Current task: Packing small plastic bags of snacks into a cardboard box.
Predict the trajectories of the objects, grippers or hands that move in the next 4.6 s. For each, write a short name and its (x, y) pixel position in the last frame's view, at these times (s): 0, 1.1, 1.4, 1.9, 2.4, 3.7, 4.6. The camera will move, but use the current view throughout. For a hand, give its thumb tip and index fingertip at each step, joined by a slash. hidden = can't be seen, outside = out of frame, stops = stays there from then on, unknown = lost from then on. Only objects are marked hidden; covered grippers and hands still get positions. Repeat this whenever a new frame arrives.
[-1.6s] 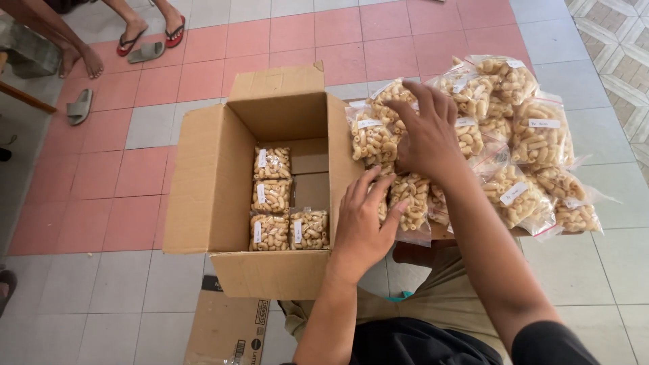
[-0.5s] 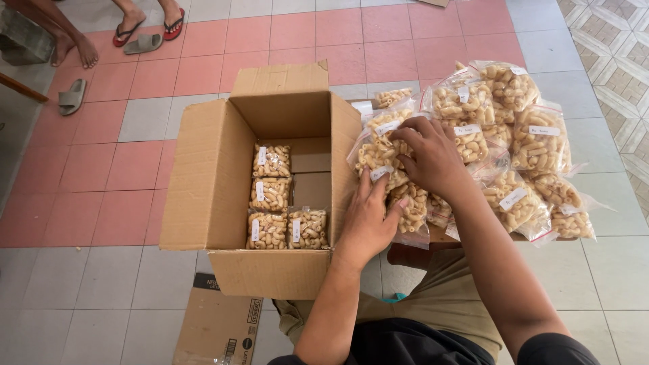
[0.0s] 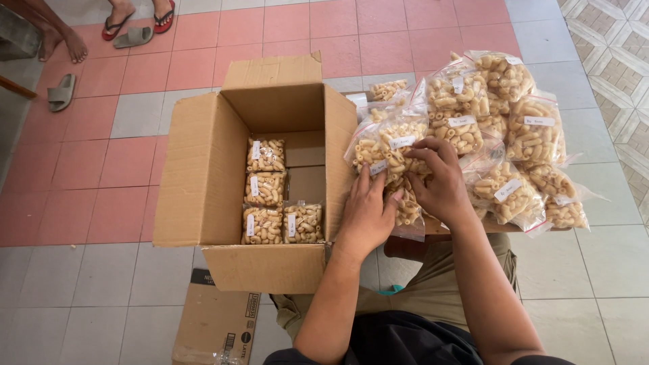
clear labeled bag of tube snacks: (402, 150) (418, 189) (414, 194) (418, 196) (422, 202) (419, 193) (425, 195)
clear labeled bag of tube snacks: (369, 157) (382, 153) stops
left hand: (400, 193)/(387, 172) (415, 198)/(406, 176) (416, 199)/(412, 189) (414, 190)/(416, 200) (410, 185)/(417, 186) (419, 195)/(411, 179) (425, 207)/(394, 165)
right hand: (407, 173)/(406, 155) (432, 179)/(430, 180) (431, 179)/(427, 192) (431, 189)/(432, 182) (437, 182)/(434, 180) (444, 181)/(438, 184) (435, 197)/(434, 169)

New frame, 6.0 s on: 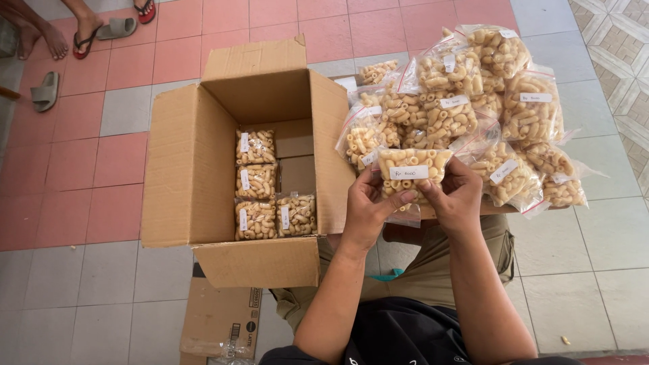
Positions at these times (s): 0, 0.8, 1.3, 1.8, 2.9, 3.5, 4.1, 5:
clear labeled bag of tube snacks: (412, 174) (406, 173) (411, 174) (414, 176) (406, 169) (407, 170) (407, 169) (398, 166)
left hand: (415, 197)/(397, 164) (416, 196)/(397, 166) (419, 197)/(402, 167) (418, 193)/(404, 175) (408, 190)/(390, 157) (408, 192)/(388, 159) (409, 195)/(388, 160) (393, 185)/(382, 162)
right hand: (418, 185)/(425, 168) (430, 173)/(422, 164) (421, 176)/(421, 167) (431, 171)/(426, 168) (411, 193)/(420, 160) (423, 193)/(429, 148) (418, 181)/(424, 159) (419, 172)/(420, 153)

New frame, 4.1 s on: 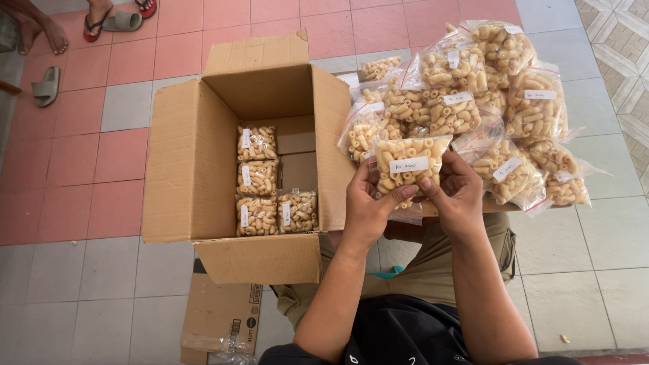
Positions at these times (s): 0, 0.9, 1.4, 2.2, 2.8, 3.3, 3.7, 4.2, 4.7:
clear labeled bag of tube snacks: (410, 166) (400, 163) (342, 159) (243, 155) (274, 173) (285, 173) (281, 172) (284, 174) (285, 177)
left hand: (412, 192)/(390, 157) (395, 182)/(384, 159) (343, 185)/(327, 161) (215, 185)/(218, 175) (209, 183)/(215, 165) (212, 184)/(217, 166) (214, 184)/(219, 167) (213, 173)/(216, 164) (212, 174)/(217, 165)
right hand: (421, 179)/(426, 156) (422, 169)/(423, 150) (364, 167)/(369, 144) (250, 152)/(251, 132) (277, 167)/(277, 153) (298, 166)/(288, 151) (291, 167)/(285, 151) (286, 171)/(291, 154) (291, 169)/(289, 153)

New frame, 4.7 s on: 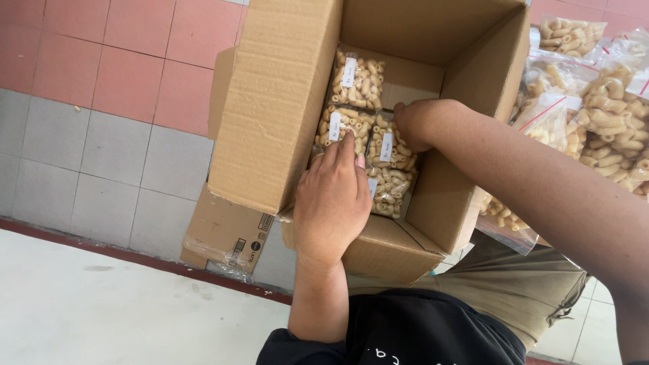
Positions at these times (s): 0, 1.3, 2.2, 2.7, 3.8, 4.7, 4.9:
clear labeled bag of tube snacks: (391, 146) (423, 158) stops
clear labeled bag of tube snacks: (547, 128) (547, 128) (530, 146) (523, 160) (622, 213) (627, 239) (618, 243)
left hand: (354, 162)/(348, 137) (500, 247)/(483, 191) (598, 263)/(572, 214) (614, 273)/(597, 222) outside outside outside
right hand: (405, 139)/(402, 112) (598, 267)/(598, 237) (554, 208)/(642, 156) (559, 211)/(602, 191) outside outside outside

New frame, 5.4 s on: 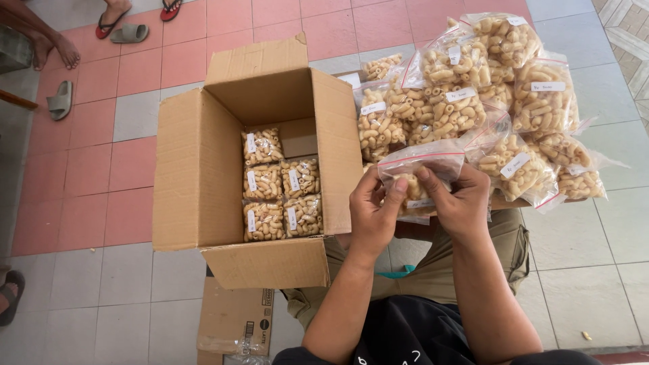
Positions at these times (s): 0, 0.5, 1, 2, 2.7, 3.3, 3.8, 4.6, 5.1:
clear labeled bag of tube snacks: (419, 187) (413, 191) (418, 190) (403, 188) (411, 185) (419, 184) (417, 186) (420, 174) (420, 168)
left hand: (410, 184)/(408, 175) (398, 182)/(382, 166) (406, 184)/(404, 183) (398, 180)/(399, 180) (414, 183)/(409, 179) (427, 205)/(400, 165) (426, 208)/(384, 154) (419, 194)/(399, 171) (421, 196)/(402, 167)
right hand: (419, 170)/(419, 170) (395, 189)/(401, 183) (407, 180)/(410, 176) (412, 178)/(415, 188) (416, 181)/(416, 179) (447, 190)/(451, 176) (424, 187)/(424, 163) (421, 185)/(426, 167) (430, 176)/(429, 158)

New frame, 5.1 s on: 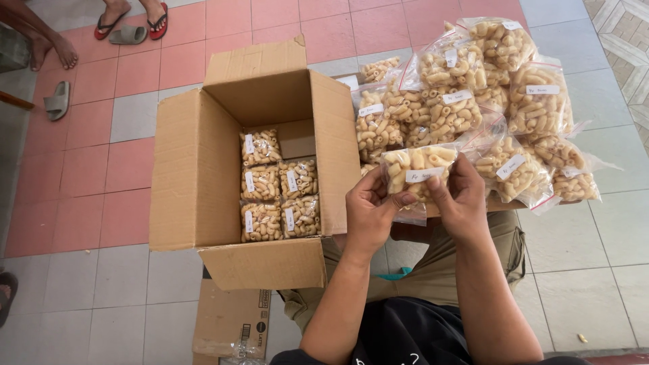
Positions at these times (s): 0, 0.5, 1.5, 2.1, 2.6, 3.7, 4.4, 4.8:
clear labeled bag of tube snacks: (419, 170) (413, 178) (412, 179) (411, 180) (414, 173) (408, 164) (405, 163) (401, 162)
left hand: (419, 197)/(401, 169) (416, 192)/(399, 170) (421, 192)/(404, 171) (404, 185)/(393, 159) (417, 197)/(393, 159) (398, 178)/(385, 158) (398, 178)/(383, 162) (395, 175)/(379, 160)
right hand: (429, 178)/(428, 160) (411, 191)/(424, 171) (423, 181)/(417, 161) (415, 190)/(423, 158) (419, 193)/(427, 175) (410, 202)/(433, 143) (413, 189)/(434, 140) (427, 176)/(425, 142)

